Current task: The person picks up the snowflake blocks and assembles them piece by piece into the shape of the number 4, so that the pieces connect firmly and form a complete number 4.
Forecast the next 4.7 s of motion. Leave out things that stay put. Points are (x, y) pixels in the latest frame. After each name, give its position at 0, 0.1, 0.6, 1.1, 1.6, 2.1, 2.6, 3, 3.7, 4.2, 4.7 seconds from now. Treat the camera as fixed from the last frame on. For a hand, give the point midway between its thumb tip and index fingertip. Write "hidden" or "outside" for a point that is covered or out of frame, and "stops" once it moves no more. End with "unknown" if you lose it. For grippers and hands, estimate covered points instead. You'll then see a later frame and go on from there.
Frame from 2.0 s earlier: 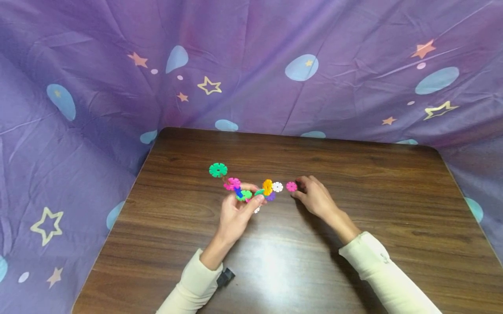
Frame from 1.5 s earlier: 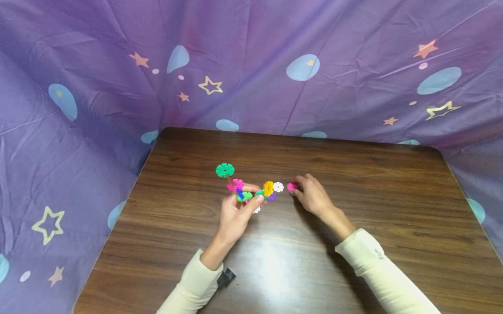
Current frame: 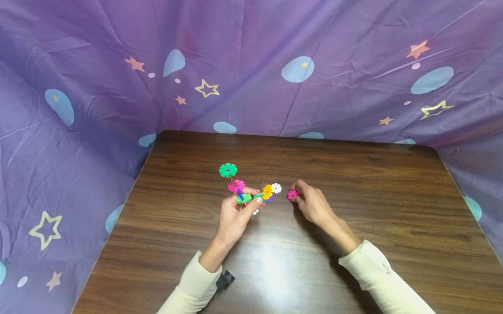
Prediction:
pink snowflake block: (292, 195) (291, 195) (289, 193) (289, 191) (287, 191) (286, 191) (284, 190) (283, 188) (277, 188) (274, 188) (270, 190)
right hand: (298, 194) (297, 194) (295, 192) (294, 188) (293, 192) (292, 191) (291, 190) (290, 186) (287, 185) (284, 186) (280, 187)

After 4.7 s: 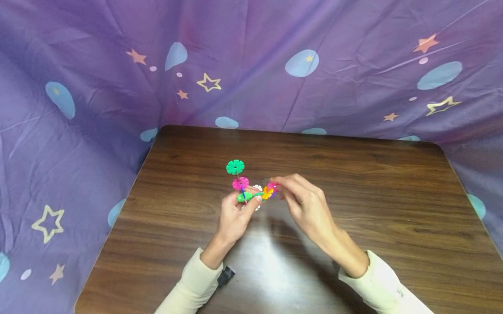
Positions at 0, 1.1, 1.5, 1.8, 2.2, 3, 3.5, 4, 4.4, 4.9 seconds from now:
right hand: (283, 183) (300, 185) (302, 189) (301, 192) (299, 189) (291, 183) (288, 184) (286, 183) (289, 188) (292, 191)

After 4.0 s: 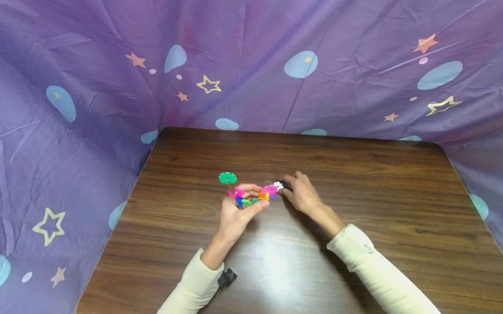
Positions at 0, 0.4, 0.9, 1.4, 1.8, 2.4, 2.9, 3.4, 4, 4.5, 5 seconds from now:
white snowflake block: (279, 186) (281, 189) (284, 191) (286, 193) (288, 190) (286, 189) (287, 187) (286, 185) (286, 182) (279, 182) (274, 183)
right hand: (286, 184) (289, 189) (292, 192) (295, 192) (296, 189) (294, 188) (294, 185) (294, 182) (294, 178) (287, 178) (283, 179)

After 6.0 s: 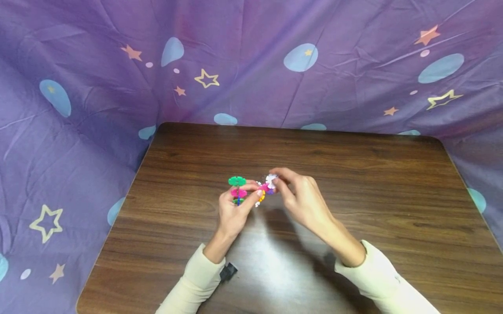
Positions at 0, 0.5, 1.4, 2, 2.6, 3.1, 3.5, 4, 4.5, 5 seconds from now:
multicolored snowflake block assembly: (240, 201) (237, 199) (231, 196) stops
pink snowflake block: (264, 188) (260, 186) (253, 182) (253, 180) (253, 181) (249, 181) (247, 181) (248, 182) stops
white snowflake block: (271, 181) (267, 178) (260, 174) (260, 173) (259, 173) (255, 173) (253, 173) (255, 174) stops
purple snowflake block: (270, 191) (270, 191) (270, 191) (270, 191) (270, 191) (271, 189) (273, 192) (272, 195) (278, 190) (282, 185)
left hand: (268, 189) (264, 188) (257, 184) (257, 184) (256, 183) (252, 184) (250, 183) (252, 184) stops
right hand: (279, 176) (277, 170) (297, 190) (290, 190) (281, 187) (280, 190) (282, 191) (282, 194) (285, 189) (289, 183)

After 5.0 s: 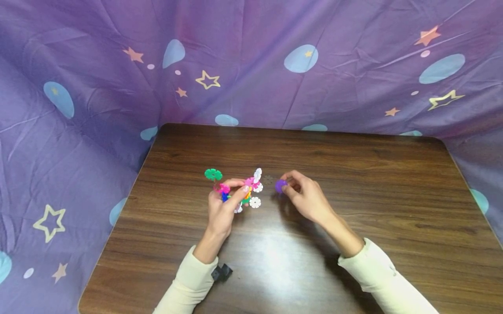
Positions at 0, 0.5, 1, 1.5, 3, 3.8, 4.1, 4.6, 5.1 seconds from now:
pink snowflake block: (251, 183) (252, 183) (253, 184) (256, 185) (263, 191) (262, 190) (262, 188) (256, 184) (254, 181)
white snowflake block: (258, 175) (258, 175) (260, 176) (262, 178) (270, 184) (268, 183) (270, 181) (261, 177) (260, 175)
purple snowflake block: (281, 186) (282, 184) (280, 182) (282, 178) (276, 177) (272, 176) (272, 174) (267, 168) (265, 166)
left hand: (254, 186) (255, 186) (256, 187) (257, 188) (265, 192) (264, 189) (264, 188) (257, 184) (256, 183)
right hand: (289, 184) (290, 181) (288, 180) (291, 175) (287, 173) (282, 172) (281, 170) (291, 166) (296, 185)

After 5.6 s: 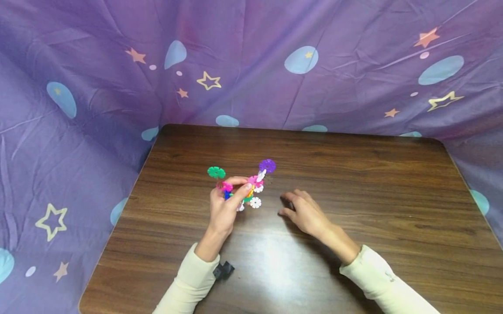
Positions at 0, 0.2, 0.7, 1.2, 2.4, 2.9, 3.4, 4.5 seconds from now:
white snowflake block: (255, 202) (255, 202) (255, 202) (255, 202) (255, 202) (258, 205) (260, 201) (274, 182)
right hand: (286, 202) (282, 202) (274, 201) (270, 200) (264, 201) (268, 206) (271, 201) (281, 186)

